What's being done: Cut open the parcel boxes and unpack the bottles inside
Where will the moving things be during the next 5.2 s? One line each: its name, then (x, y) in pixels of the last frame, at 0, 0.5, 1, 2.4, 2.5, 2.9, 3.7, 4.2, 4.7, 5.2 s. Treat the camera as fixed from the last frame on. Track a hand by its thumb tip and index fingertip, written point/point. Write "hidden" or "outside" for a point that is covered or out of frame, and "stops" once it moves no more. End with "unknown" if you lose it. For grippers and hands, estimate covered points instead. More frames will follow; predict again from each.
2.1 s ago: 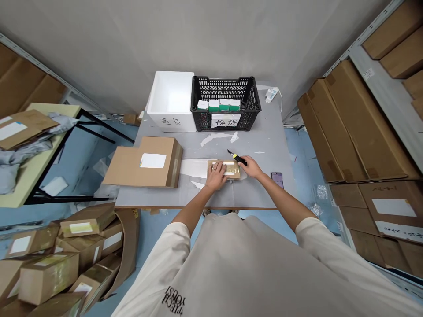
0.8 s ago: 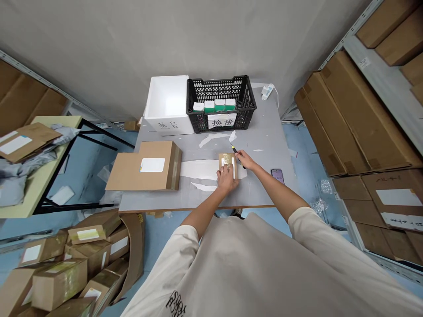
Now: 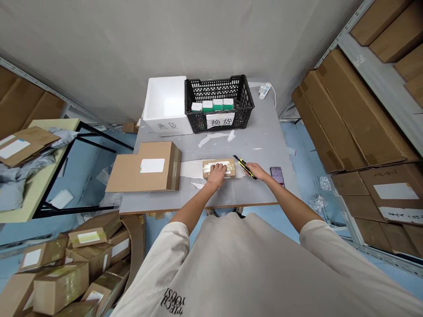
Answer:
small taped cardboard box: (219, 168) (219, 169) (219, 168) (219, 168) (219, 168) (219, 168) (219, 169) (224, 172) (228, 166) (228, 167)
left hand: (223, 178)/(227, 169) (223, 177)/(227, 170) (224, 177)/(227, 170) (222, 168)/(225, 162) (222, 168)/(225, 162) (222, 168)/(225, 160) (221, 175)/(217, 163) (216, 174)/(210, 164) (219, 174)/(214, 165) (218, 178)/(212, 167)
right hand: (245, 165)/(243, 169) (248, 166)/(246, 166) (245, 170)/(245, 170) (247, 175)/(243, 169) (247, 175)/(243, 169) (245, 174)/(242, 168) (241, 168)/(241, 164) (240, 166)/(241, 162) (245, 169)/(246, 168) (244, 171)/(246, 169)

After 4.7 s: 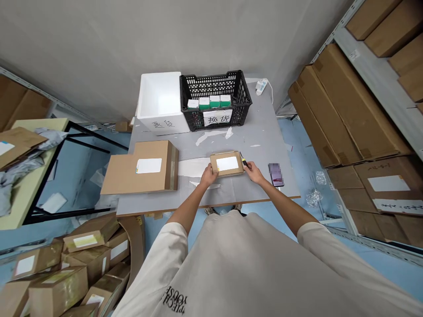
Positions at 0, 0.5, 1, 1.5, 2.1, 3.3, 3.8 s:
black and yellow utility knife: (245, 162) (245, 164) (246, 159) (244, 153) (225, 163) (222, 161) (229, 162)
left hand: (217, 172)/(213, 162) (217, 176)/(210, 165) (214, 171)/(212, 163) (214, 178)/(217, 168) stops
right hand: (244, 166)/(245, 165) (244, 168)/(245, 166) (245, 162)/(245, 161) (244, 156)/(242, 153) (226, 164)/(225, 163) (223, 163)/(224, 163) (230, 164)/(228, 163)

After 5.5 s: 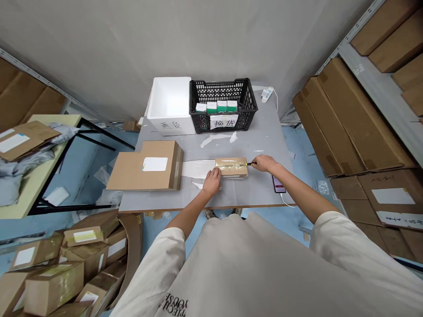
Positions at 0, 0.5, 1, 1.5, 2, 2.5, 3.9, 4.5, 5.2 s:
black and yellow utility knife: (251, 164) (259, 165) (261, 165) (263, 164) (257, 163) (258, 168) (259, 170) (257, 173) (256, 172)
left hand: (218, 181)/(222, 170) (220, 177)/(221, 171) (238, 174)/(240, 168) (237, 174)/(240, 166) (236, 175)/(240, 168) (237, 175)/(240, 168) (234, 168)/(240, 161) stops
right hand: (252, 165)/(253, 167) (260, 166)/(261, 167) (265, 168)/(265, 169) (265, 168)/(265, 169) (261, 164)/(258, 164) (258, 171)/(259, 173) (262, 173)/(259, 172) (260, 178)/(256, 171) (257, 176)/(255, 169)

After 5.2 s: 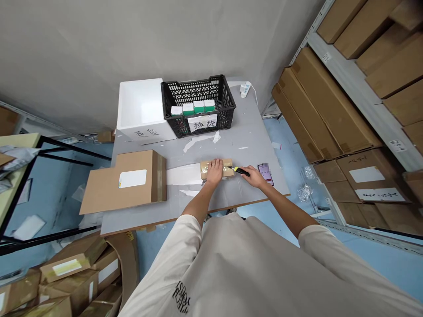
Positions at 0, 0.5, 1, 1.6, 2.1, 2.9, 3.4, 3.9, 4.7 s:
small taped cardboard box: (217, 168) (218, 169) (217, 169) (217, 172) (218, 171) (211, 167) (208, 173) stops
black and yellow utility knife: (241, 171) (242, 170) (243, 159) (222, 161) (225, 166) (231, 166) (233, 170) (235, 169) (238, 177)
left hand: (220, 168)/(223, 160) (220, 170)/(223, 160) (222, 170)/(222, 161) (214, 181)/(217, 174) (211, 172)/(211, 168) (209, 181)/(215, 167) (215, 182)/(217, 173) stops
right hand: (243, 175)/(240, 167) (243, 173)/(239, 167) (245, 164)/(244, 158) (223, 165)/(222, 161) (226, 171)/(227, 169) (227, 164)/(230, 164) (230, 170)/(232, 173) (239, 171)/(237, 170) (235, 178)/(235, 179)

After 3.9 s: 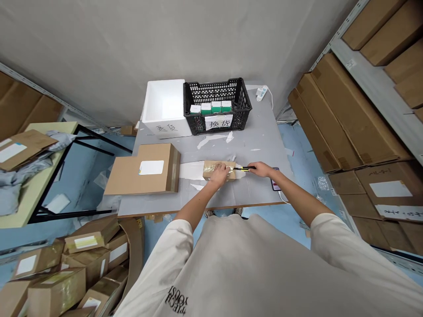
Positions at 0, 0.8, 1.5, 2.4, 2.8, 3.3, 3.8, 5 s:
black and yellow utility knife: (246, 168) (249, 176) (248, 171) (247, 175) (244, 173) (248, 171) (253, 163) (255, 169)
left hand: (224, 178)/(228, 171) (225, 179)/(228, 172) (225, 170)/(228, 165) (227, 169)/(229, 163) (227, 170)/(228, 162) (227, 170)/(227, 162) (227, 170)/(227, 162) (210, 178)/(207, 169)
right hand: (250, 170)/(248, 170) (245, 177)/(246, 178) (247, 173)/(246, 174) (247, 181)/(243, 175) (244, 179)/(242, 172) (245, 176)/(243, 170) (250, 171)/(248, 164) (252, 177)/(256, 174)

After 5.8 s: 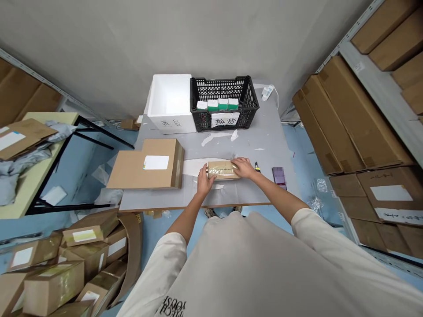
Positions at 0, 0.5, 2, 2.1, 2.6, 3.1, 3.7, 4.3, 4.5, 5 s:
green and white product carton: hidden (220, 169) (220, 169) (220, 169) (220, 169) (220, 169) (210, 172) (210, 166) stops
right hand: (235, 170)/(230, 163) (234, 154)/(233, 152) (231, 169)/(231, 161) (231, 169)/(231, 161) (245, 168)/(242, 161) (231, 164)/(227, 162) (214, 168)/(210, 168) (213, 172)/(214, 166) stops

